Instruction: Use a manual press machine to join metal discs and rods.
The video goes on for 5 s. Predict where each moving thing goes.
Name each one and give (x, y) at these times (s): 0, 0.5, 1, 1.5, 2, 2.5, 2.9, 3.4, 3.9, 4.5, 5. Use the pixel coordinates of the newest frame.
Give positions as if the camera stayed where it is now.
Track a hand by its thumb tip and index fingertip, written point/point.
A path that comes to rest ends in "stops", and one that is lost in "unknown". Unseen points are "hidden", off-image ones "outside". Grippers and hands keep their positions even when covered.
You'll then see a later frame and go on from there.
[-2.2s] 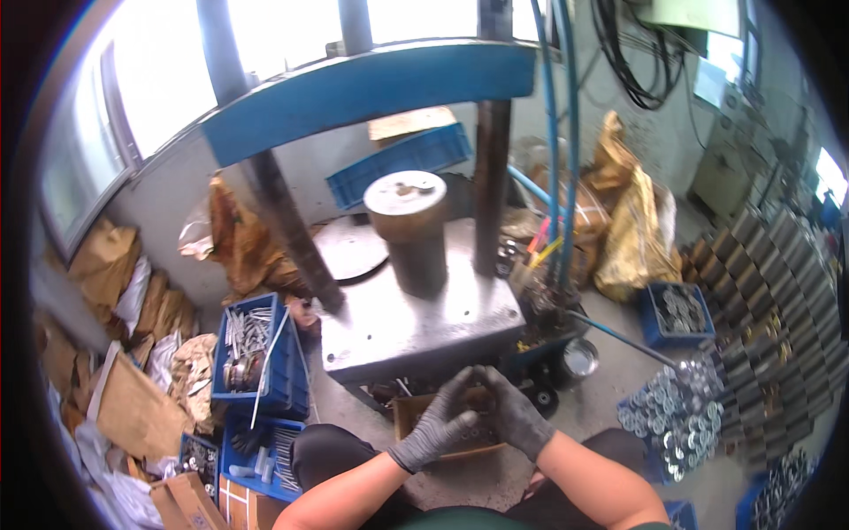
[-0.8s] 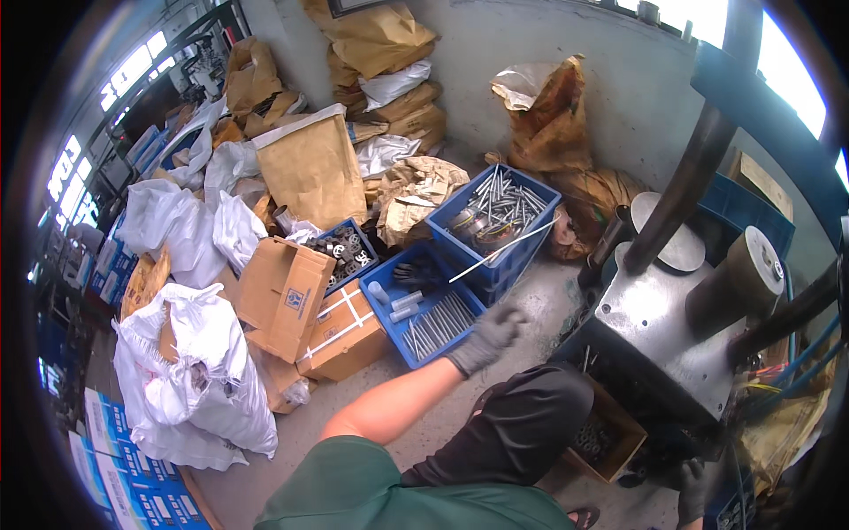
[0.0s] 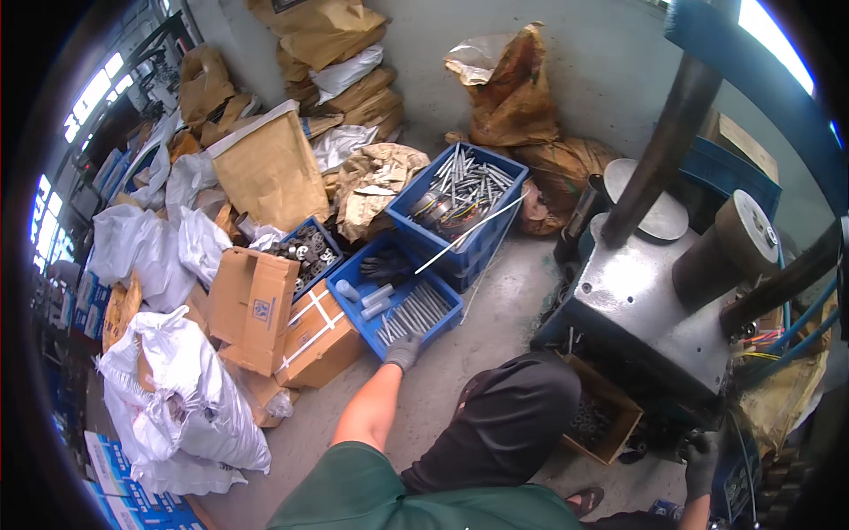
thin steel rod: hidden hidden hidden (359, 338) (572, 311) (665, 311) (664, 323) (667, 342) (669, 398) (663, 391) (658, 386)
left hand: (393, 342)/(383, 339) (367, 339)/(364, 338) (360, 339)/(355, 338) (361, 338)/(358, 335) (547, 313)/(567, 314) (659, 298)/(668, 294) (664, 304)/(678, 283) (651, 344)/(657, 332) (670, 402)/(672, 390) (655, 375)/(646, 380) (647, 399)/(641, 401)
right hand: (672, 439)/(677, 429) (651, 453)/(645, 444) (581, 437)/(575, 432) (573, 409)/(574, 408) (555, 404)/(558, 397) (632, 404)/(632, 391) (694, 375)/(699, 365) (694, 375)/(699, 368) (716, 371)/(713, 371) (686, 376)/(691, 363) (692, 387)/(694, 370)

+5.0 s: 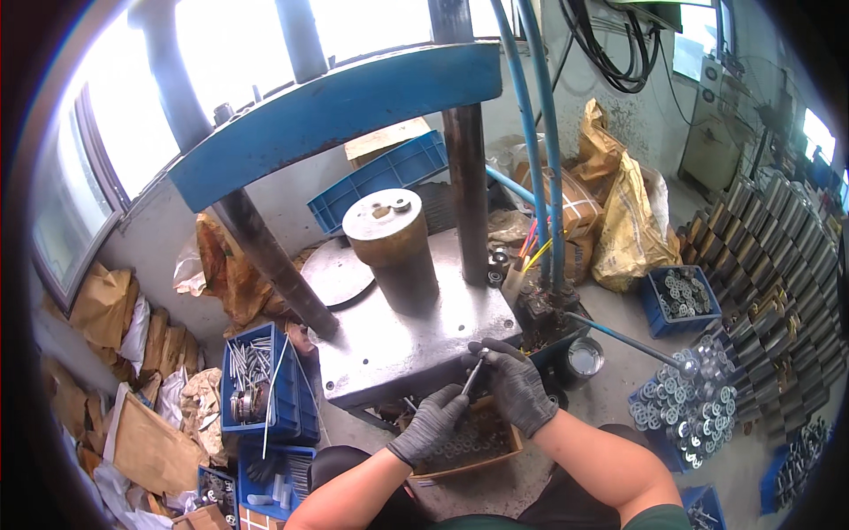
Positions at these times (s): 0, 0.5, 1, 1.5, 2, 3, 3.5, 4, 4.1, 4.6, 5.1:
thin steel rod: (471, 379) (472, 380) (465, 377) (468, 380) (476, 379) (551, 346) (627, 449) hidden hidden hidden hidden
small steel ring: (483, 352) (479, 361) (471, 360) (473, 362) (486, 362) (555, 334) hidden hidden hidden hidden hidden
left hand: (467, 398)/(472, 399) (472, 398)/(476, 392) (466, 394)/(467, 385) (469, 396)/(470, 381) (473, 392)/(476, 384) (451, 403)/(451, 391) (434, 443)/(436, 433) (444, 441)/(442, 433) (447, 441)/(446, 432) (456, 445)/(454, 435) (449, 449)/(447, 440)
right hand: (492, 355)/(484, 341) (485, 363)/(473, 352) (481, 356)/(466, 351) (481, 361)/(468, 353) (497, 352)/(484, 340) (554, 352)/(541, 341) (624, 451)/(625, 447) (641, 412)/(642, 409) (640, 410)/(642, 406) (650, 417)/(651, 415) (637, 416)/(639, 411)

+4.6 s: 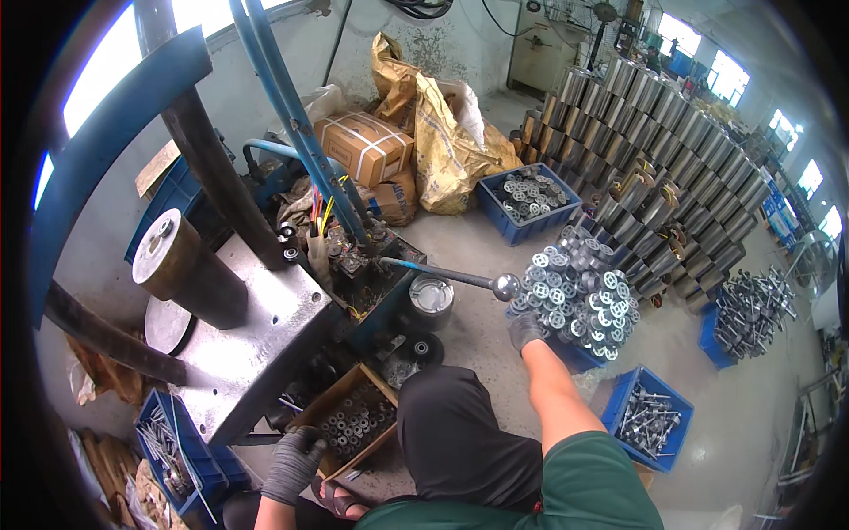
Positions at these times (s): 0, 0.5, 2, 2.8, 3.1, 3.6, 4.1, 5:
thin steel rod: hidden hidden hidden hidden hidden hidden (184, 351) (281, 362)
bunch of perforated metal discs: hidden (490, 324) (483, 334) (460, 386) (457, 356) (305, 445) (186, 416) (236, 355)
left hand: (308, 455)/(302, 447) (307, 462)/(301, 454) (308, 470)/(302, 460) (318, 469)/(313, 460) (318, 467)/(309, 458) (246, 423)/(288, 417) (187, 417)/(156, 399) (222, 369)/(204, 353)
right hand: (500, 332)/(501, 330) (484, 338)/(484, 333) (488, 348)/(495, 339) (451, 387)/(446, 391) (448, 353)/(445, 355) (307, 445)/(311, 429) (206, 427)/(199, 411) (282, 373)/(285, 359)

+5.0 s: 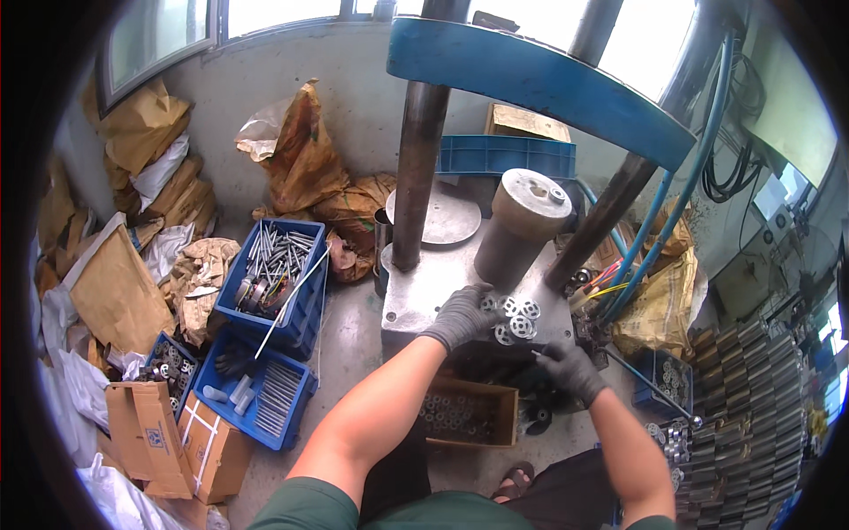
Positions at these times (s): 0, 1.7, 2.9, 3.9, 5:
thin steel rod: (543, 356) (525, 385) hidden hidden (539, 426)
perforated metal disc: hidden (510, 375) (500, 388) hidden (468, 355)
perforated metal disc: hidden (499, 386) (494, 395) hidden (532, 382)
left hand: (503, 316)/(490, 290) (499, 365)/(499, 386) (490, 370)/(500, 380) (514, 432)/(515, 424) (466, 352)/(460, 354)
right hand: (539, 363)/(544, 357) (526, 393)/(518, 385) (506, 406)/(508, 391) (500, 439)/(505, 410) (527, 398)/(531, 371)

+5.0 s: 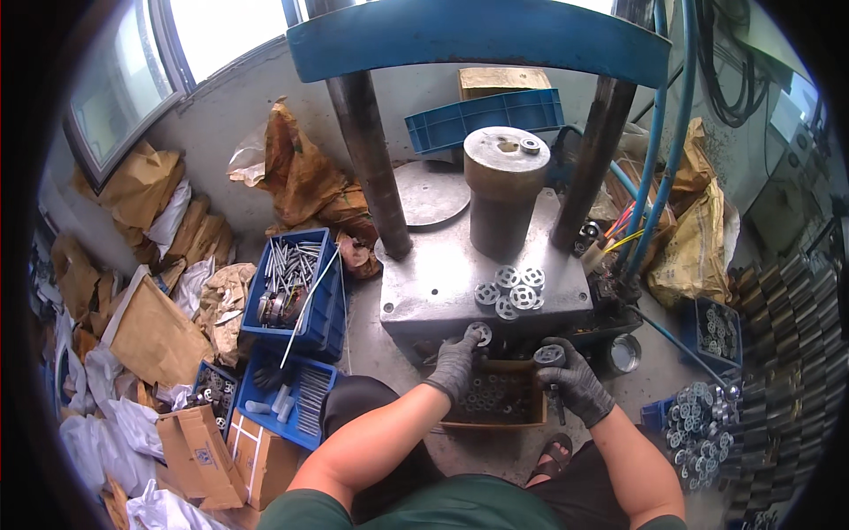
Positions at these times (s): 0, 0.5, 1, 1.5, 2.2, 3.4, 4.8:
thin steel rod: (558, 403) (536, 369) (548, 358) (549, 350) (529, 366) (547, 401) (523, 401)
small steel ring: hidden hidden (548, 358) (549, 352) (529, 365) (556, 386) (527, 389)
perforated metal disc: (549, 355) (558, 341) (549, 200) (488, 147) stops
small steel bushing: (529, 146) (529, 146) (529, 146) (552, 208) (568, 267) (567, 277) (567, 277)
left hand: (478, 331)/(475, 333) (533, 390)/(537, 368) (543, 384)/(549, 365) (549, 381)/(556, 361) (537, 392)/(545, 384) (474, 345)/(468, 338) (523, 336)/(521, 328)
right hand: (541, 374)/(545, 342) (543, 366)/(556, 320) (540, 223)/(548, 183) (509, 134)/(518, 126) (571, 272)/(569, 262) (542, 382)/(537, 386) (522, 385)/(516, 389)

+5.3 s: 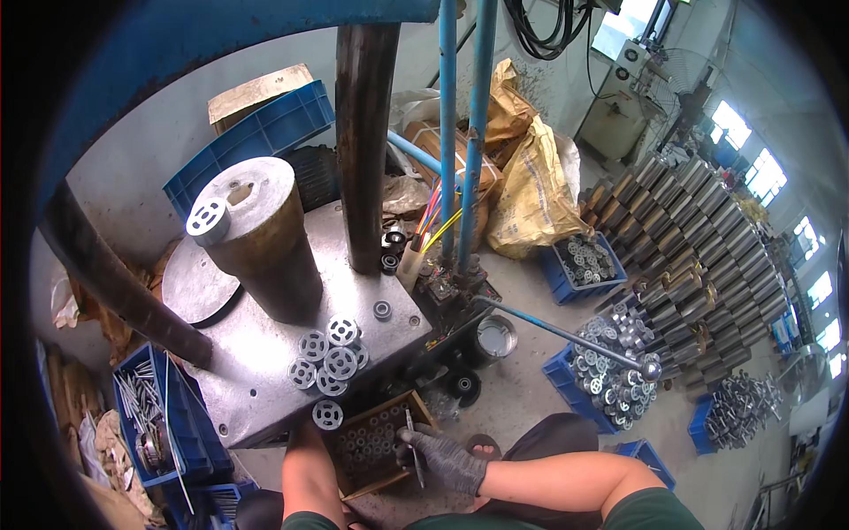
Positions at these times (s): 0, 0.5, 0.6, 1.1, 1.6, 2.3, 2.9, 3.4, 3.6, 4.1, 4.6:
thin steel rod: (414, 447) (412, 445) (418, 447) (426, 454) (409, 463) (423, 479) hidden hidden hidden (167, 257) (185, 206)
dark steel sleeve tube: hidden hidden hidden (398, 468) (313, 451) (357, 478) (198, 373) (206, 379) (206, 380) (89, 288) (111, 193)
blue press lever with ball knob: (568, 334) (568, 334) (568, 334) (568, 334) (568, 334) (568, 334) (566, 335) (546, 276) (532, 252) (521, 249) (518, 252)
left hand: (404, 367)/(399, 358) (358, 391)/(351, 382) (338, 402)/(330, 394) (386, 472)/(398, 477) (342, 466)/(351, 439) (413, 492)/(413, 465) (231, 384)/(225, 374) (236, 389)/(231, 378) (235, 390)/(230, 378) (130, 263)/(139, 242) (150, 178)/(160, 180)
right hand: (403, 434)/(400, 439) (403, 433)/(395, 432) (407, 432)/(399, 432) (431, 460)/(417, 460) (417, 475)/(405, 458) (417, 456)/(406, 414) (632, 347)/(633, 340) (581, 206)/(589, 184) (570, 159)/(571, 152) (549, 162)/(557, 161) (546, 169)/(551, 163)

